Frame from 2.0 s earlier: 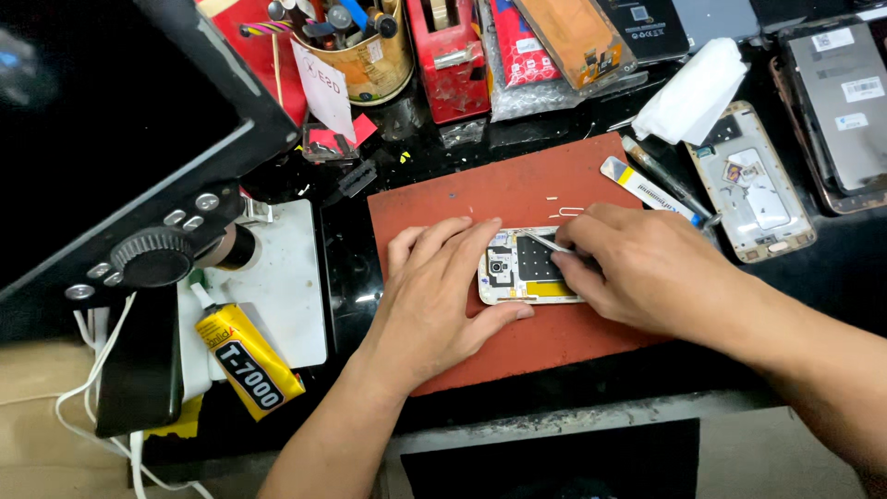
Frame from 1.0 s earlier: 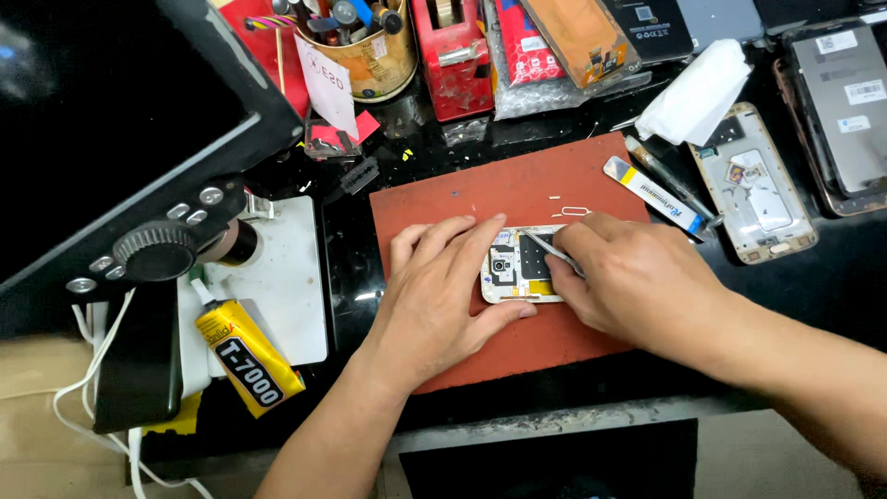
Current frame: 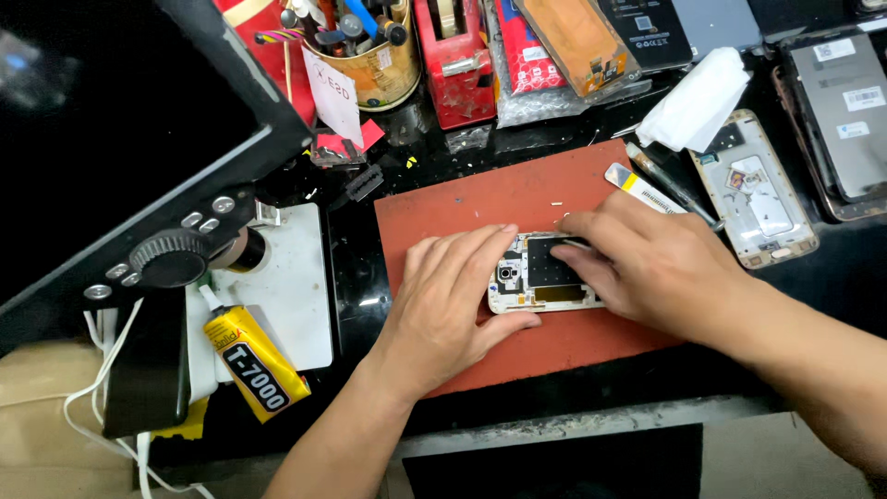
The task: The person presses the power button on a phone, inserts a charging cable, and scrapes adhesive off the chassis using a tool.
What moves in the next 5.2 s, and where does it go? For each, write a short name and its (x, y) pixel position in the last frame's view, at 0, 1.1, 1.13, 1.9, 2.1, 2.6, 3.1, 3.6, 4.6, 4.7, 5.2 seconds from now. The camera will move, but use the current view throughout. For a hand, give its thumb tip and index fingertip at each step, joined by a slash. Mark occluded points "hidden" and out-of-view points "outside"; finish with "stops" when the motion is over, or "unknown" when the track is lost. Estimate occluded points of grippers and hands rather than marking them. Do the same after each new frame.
metal tweezers: (575, 245) (563, 236) (563, 236) (561, 234) (561, 236) (561, 233) (557, 238) (561, 237) (665, 189) (680, 201) (676, 194)
left hand: (540, 322)/(512, 233) (527, 321)/(507, 234) (527, 321)/(507, 234) (527, 321)/(510, 233) (528, 320)/(511, 232) (529, 318)/(513, 233) (530, 318)/(512, 233) (530, 318)/(524, 240) (535, 319)/(529, 241) (537, 318)/(537, 245) (531, 320)/(533, 249)
right hand: (561, 254)/(566, 226) (576, 239)/(569, 229) (576, 237)/(568, 229) (577, 237)/(563, 227) (580, 237)/(560, 231) (582, 238)/(563, 225) (580, 244)/(561, 229) (582, 242)/(557, 232) (683, 173)/(655, 138) (675, 195)/(661, 127) (618, 204)/(596, 192)

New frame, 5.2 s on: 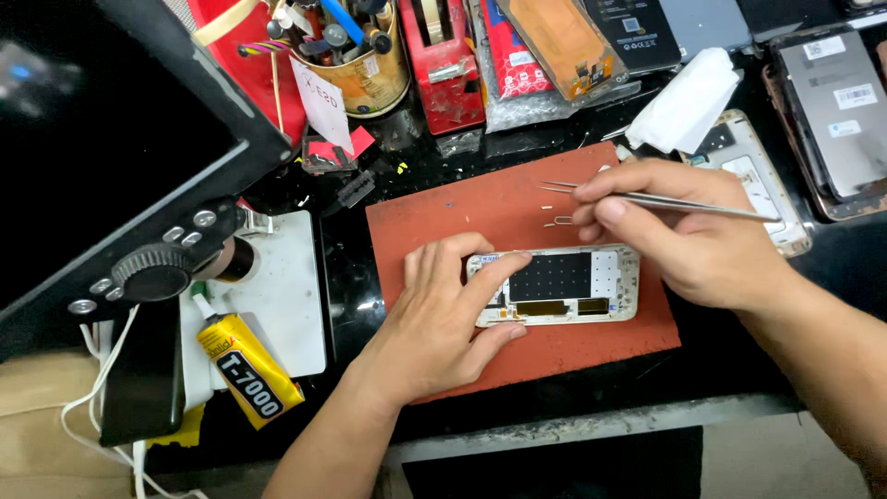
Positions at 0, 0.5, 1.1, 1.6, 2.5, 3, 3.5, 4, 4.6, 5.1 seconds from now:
metal tweezers: (661, 202) (617, 264) (618, 247) (587, 248) (564, 272) (570, 275) (561, 274) (559, 271) (590, 258) (574, 263)
left hand: (521, 328)/(520, 258) (508, 300)/(535, 272) (504, 315)/(527, 266) (494, 316)/(509, 265) (518, 330)/(498, 252) (519, 330)/(498, 253) (519, 332)/(498, 252) (517, 332)/(503, 252) (524, 331)/(523, 256) (523, 330)/(514, 245)
right hand: (604, 212)/(582, 200) (562, 271)/(546, 253) (563, 258)/(550, 244) (561, 287)/(534, 235) (578, 288)/(572, 266) (571, 285)/(572, 273) (567, 289)/(567, 270) (573, 289)/(566, 269) (610, 267)/(584, 244) (594, 275)/(579, 257)

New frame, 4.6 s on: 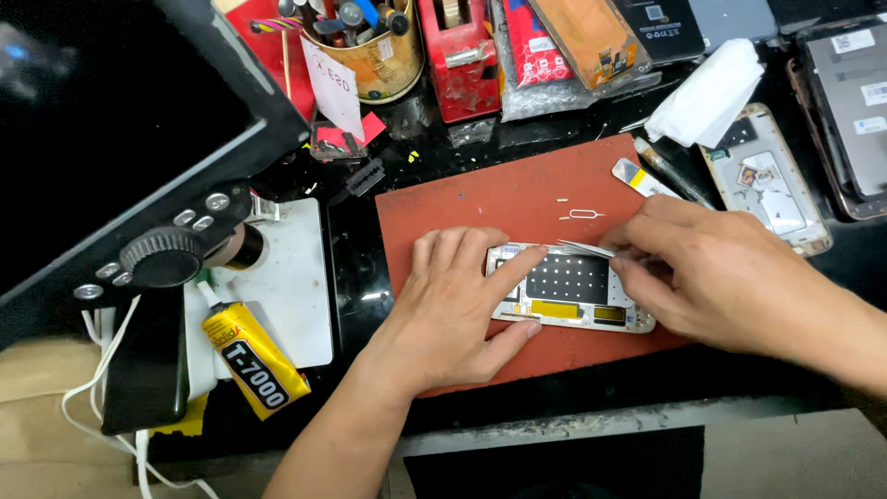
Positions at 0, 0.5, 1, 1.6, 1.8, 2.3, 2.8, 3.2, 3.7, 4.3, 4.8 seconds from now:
metal tweezers: (604, 252) (586, 257) (591, 256) (594, 258) (594, 260) (594, 260) (645, 246) (769, 253) (692, 298) (646, 355) (636, 372)
left hand: (536, 325)/(537, 249) (534, 324)/(527, 237) (539, 324)/(531, 235) (539, 324)/(530, 232) (538, 324)/(528, 232) (535, 336)/(525, 233) (527, 316)/(531, 249) (528, 292)/(534, 253) stops
right hand: (625, 262)/(598, 238) (607, 270)/(592, 251) (603, 268)/(589, 251) (606, 270)/(596, 254) (602, 271)/(592, 253) (607, 271)/(598, 251) (650, 270)/(633, 244) (704, 264)/(686, 225) (611, 294)/(611, 278) (609, 329)/(587, 310) (606, 353)/(592, 334)

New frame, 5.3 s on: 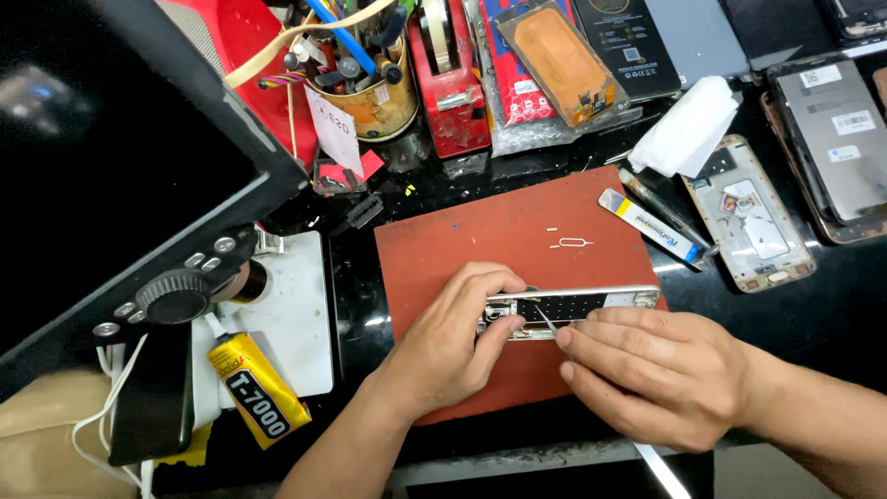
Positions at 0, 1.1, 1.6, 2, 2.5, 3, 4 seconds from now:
metal tweezers: (618, 409) (609, 395) (612, 389) (603, 382) (607, 381) (669, 270) (622, 233)
left hand: (515, 317)/(521, 290) (515, 317)/(520, 289) (514, 316)/(520, 289) (517, 318)/(520, 288) (507, 299)/(518, 287) (509, 300)/(522, 289) (510, 295)/(503, 268)
right hand: (589, 398)/(572, 375) (583, 381)/(566, 361) (588, 377)/(567, 357) (584, 376)/(562, 354) (588, 380)/(565, 356) (617, 286)/(611, 271) (589, 253)/(589, 225)

